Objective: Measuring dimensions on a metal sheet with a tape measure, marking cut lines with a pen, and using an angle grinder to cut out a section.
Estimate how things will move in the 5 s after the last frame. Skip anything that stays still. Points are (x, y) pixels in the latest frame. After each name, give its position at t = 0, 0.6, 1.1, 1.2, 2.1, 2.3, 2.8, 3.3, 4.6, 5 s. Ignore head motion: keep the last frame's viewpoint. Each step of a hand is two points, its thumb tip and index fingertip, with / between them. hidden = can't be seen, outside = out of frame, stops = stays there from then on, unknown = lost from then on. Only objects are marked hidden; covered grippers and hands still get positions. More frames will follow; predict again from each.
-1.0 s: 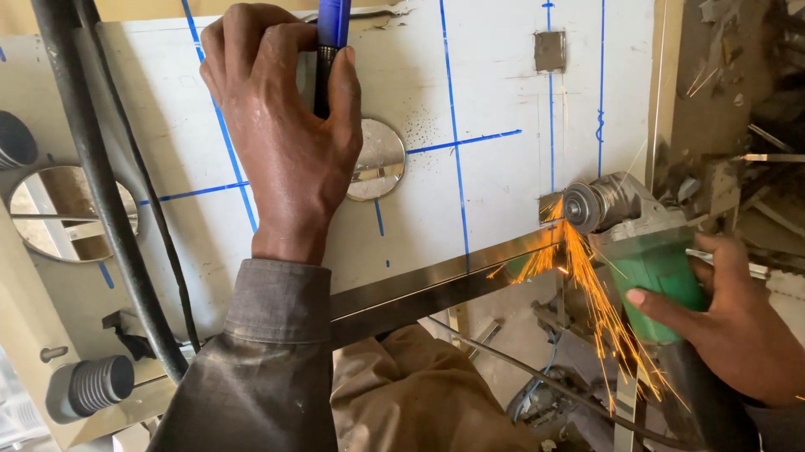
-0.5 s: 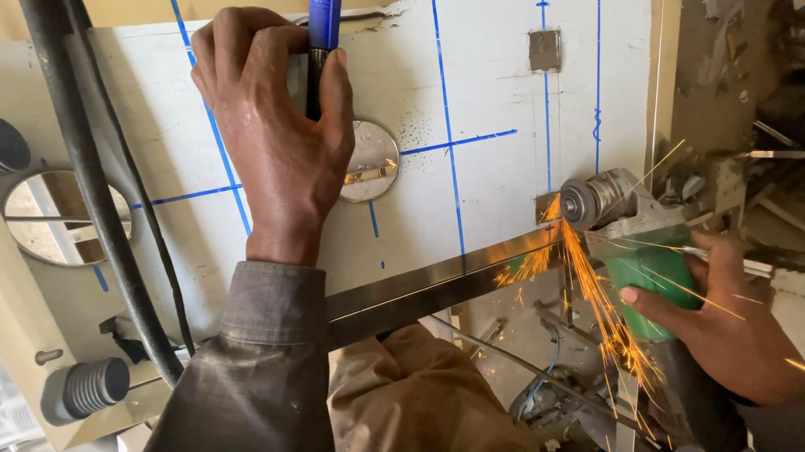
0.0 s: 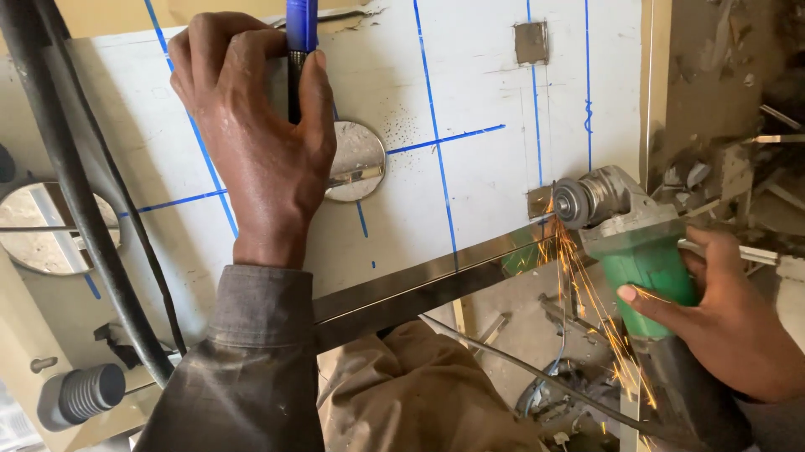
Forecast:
left hand: (316, 50)/(293, 57) (311, 27)/(285, 25) (302, 0)/outside outside (312, 41)/(284, 48) (313, 51)/(281, 40) (309, 54)/(279, 41) (304, 62)/(280, 48) (309, 47)/(261, 8) (303, 49)/(268, 20)
right hand: (630, 293)/(678, 235) (663, 216)/(714, 145) (639, 170)/(692, 106) (633, 201)/(685, 137) (608, 298)/(645, 236) (609, 302)/(647, 241) (599, 303)/(636, 240) (603, 302)/(639, 239) (595, 287)/(634, 220) (588, 287)/(627, 219)

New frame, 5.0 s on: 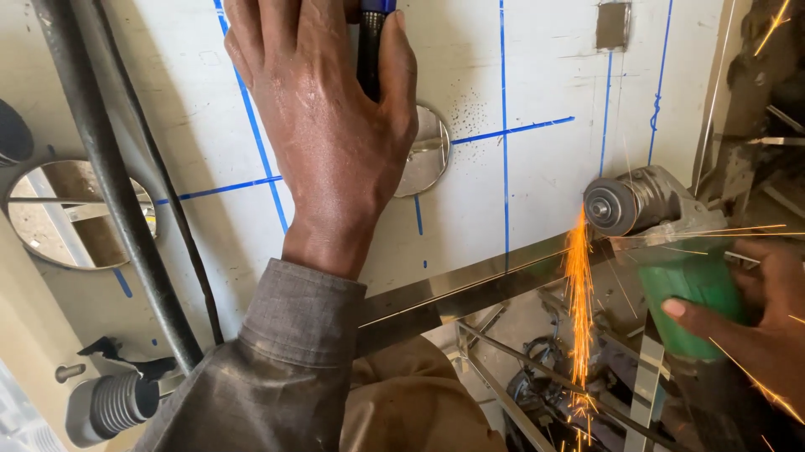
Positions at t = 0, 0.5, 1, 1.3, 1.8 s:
left hand: (391, 16)/outside (391, 12)/outside outside/(350, 7) (387, 3)/(351, 6) outside/(357, 6)
right hand: (659, 305)/(706, 233) (670, 314)/(719, 245) (667, 311)/(724, 254) (673, 336)/(690, 285) (695, 319)/(757, 262)

